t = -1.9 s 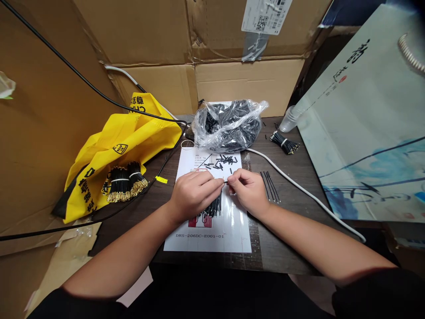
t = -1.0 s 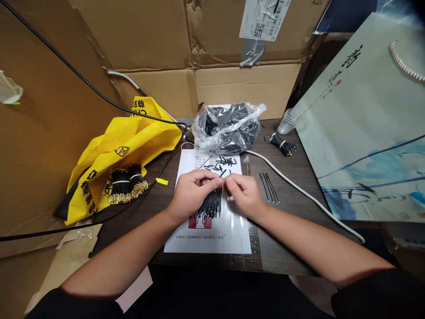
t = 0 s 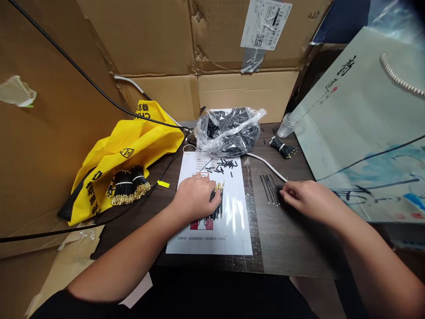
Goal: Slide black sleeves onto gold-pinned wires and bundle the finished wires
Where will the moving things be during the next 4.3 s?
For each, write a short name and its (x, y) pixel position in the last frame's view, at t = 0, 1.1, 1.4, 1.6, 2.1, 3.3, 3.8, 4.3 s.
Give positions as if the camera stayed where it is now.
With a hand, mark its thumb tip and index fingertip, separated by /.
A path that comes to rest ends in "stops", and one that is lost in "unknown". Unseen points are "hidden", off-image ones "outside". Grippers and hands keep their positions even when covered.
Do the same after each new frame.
short black sleeve: hidden (231, 174) (232, 176) (229, 175) (229, 177) (228, 179) stops
left hand: (218, 190)/(210, 194) (214, 186)/(208, 196) (219, 184)/(220, 185) (221, 184)/(222, 182) (221, 184)/(224, 180) (222, 184)/(225, 183) (223, 187)/(225, 184) (219, 185)/(218, 193)
right hand: (281, 193)/(286, 198) (233, 176)/(231, 176) (234, 178)/(232, 178) (232, 177)/(231, 177) (233, 180)/(231, 174) (230, 181)/(228, 180) (230, 183)/(228, 184) (244, 175)/(233, 175)

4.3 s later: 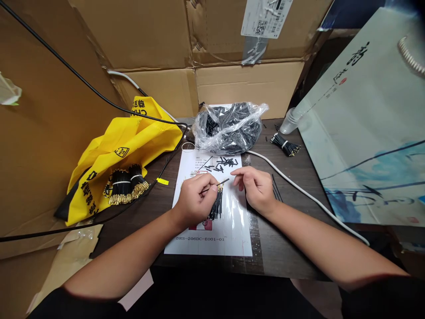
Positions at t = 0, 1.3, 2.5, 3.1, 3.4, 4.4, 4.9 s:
black wire with gold pin: (216, 185) (280, 191) hidden hidden hidden hidden hidden
short black sleeve: (226, 181) (275, 180) hidden hidden hidden hidden hidden
black wire with gold pin: hidden hidden (218, 177) (220, 183) stops
short black sleeve: hidden hidden hidden hidden hidden (226, 167) (228, 182)
left hand: (217, 185)/(216, 193) (216, 190)/(205, 193) (217, 182)/(223, 178) (221, 186)/(222, 185) stops
right hand: (244, 175)/(232, 175) (283, 197)/(290, 203) (223, 171)/(222, 168) (224, 171)/(225, 172) (225, 171)/(226, 171) (227, 168)/(226, 169) (231, 185)/(228, 183)

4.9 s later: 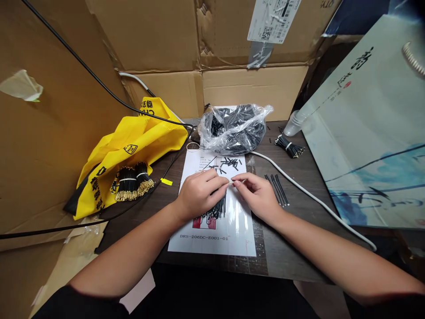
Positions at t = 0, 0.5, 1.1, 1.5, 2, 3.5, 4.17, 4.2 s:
black wire with gold pin: (226, 183) (227, 183) (228, 184) (228, 186) (230, 187) (232, 188) (285, 191) (285, 191)
short black sleeve: (233, 181) (234, 182) (232, 183) (233, 185) (233, 186) (233, 176) (281, 180) (281, 180)
left hand: (226, 186)/(228, 184) (226, 186)/(228, 184) (227, 187)/(229, 184) (228, 188)/(229, 187) (228, 191)/(230, 189) (232, 188)/(229, 192) (228, 191)/(217, 201) (228, 191)/(218, 201)
right hand: (236, 184)/(232, 182) (237, 185)/(234, 184) (236, 186)/(232, 184) (235, 185)/(234, 188) (235, 184)/(235, 193) (236, 202)/(239, 206) (291, 198)/(293, 203) (291, 198)/(293, 202)

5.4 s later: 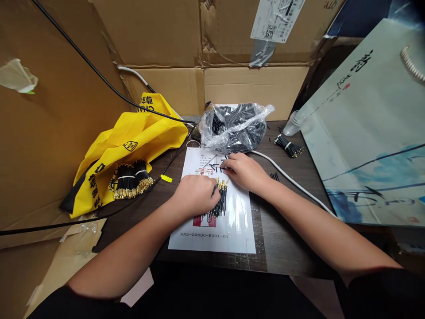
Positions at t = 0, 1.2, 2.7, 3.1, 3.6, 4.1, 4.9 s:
short black sleeve: (222, 167) (234, 183) (233, 184) (235, 187) (236, 186) (234, 179) (233, 174)
left hand: (219, 189)/(210, 193) (229, 187)/(228, 184) (228, 187)/(229, 185) (229, 190)/(231, 188) (230, 189)/(232, 187) (227, 184)/(230, 184) (235, 183)/(234, 181)
right hand: (227, 170)/(224, 170) (238, 186)/(234, 183) (237, 187)/(233, 185) (237, 188)/(237, 188) (242, 185)/(237, 183) (243, 187)/(234, 177) (243, 188)/(243, 185)

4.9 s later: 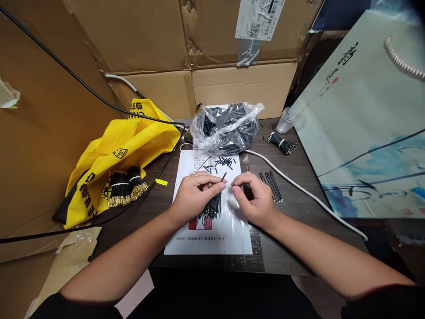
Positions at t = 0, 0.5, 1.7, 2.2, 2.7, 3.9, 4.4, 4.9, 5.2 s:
black wire with gold pin: (217, 183) (222, 187) (272, 185) (276, 186) hidden hidden hidden hidden hidden
short black sleeve: (224, 176) (218, 177) (267, 174) (271, 175) hidden hidden hidden hidden hidden
black wire with gold pin: hidden hidden hidden hidden hidden hidden (214, 176) (226, 192) (225, 190)
short black sleeve: hidden hidden hidden hidden hidden hidden (228, 165) (235, 187) (231, 187)
left hand: (225, 185)/(225, 183) (226, 187)/(219, 190) (214, 195)/(204, 197) (215, 195)/(205, 198) (215, 194)/(205, 197) (211, 192)/(204, 201) (213, 181)/(216, 178) (224, 195)/(216, 197) (223, 193)/(226, 190)
right hand: (234, 190)/(234, 187) (229, 196)/(231, 202) (267, 176)/(269, 176) (275, 181)/(268, 171) (271, 180)/(267, 172) (245, 171)/(241, 168) (233, 166)/(234, 170) (238, 184)/(242, 195) (233, 189)/(235, 196)

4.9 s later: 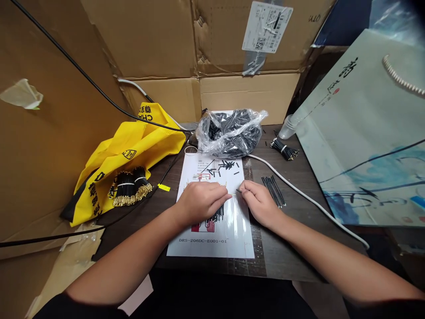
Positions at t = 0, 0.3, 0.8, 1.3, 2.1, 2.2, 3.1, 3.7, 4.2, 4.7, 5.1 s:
left hand: (229, 197)/(220, 200) (227, 196)/(230, 193) (226, 195)/(230, 193) (226, 193)/(227, 190) (226, 193)/(227, 191) (227, 193)/(227, 191) (226, 193)/(229, 190) (226, 194)/(228, 191) (227, 196)/(229, 192) stops
right hand: (242, 188)/(246, 198) (237, 192)/(238, 199) (234, 199)/(235, 198) (235, 195)/(231, 192) (236, 192)/(234, 190) (236, 192)/(234, 190) (237, 191)/(235, 189) (236, 193)/(233, 190) (234, 195)/(235, 197) (236, 193)/(235, 200) (236, 192)/(236, 202)

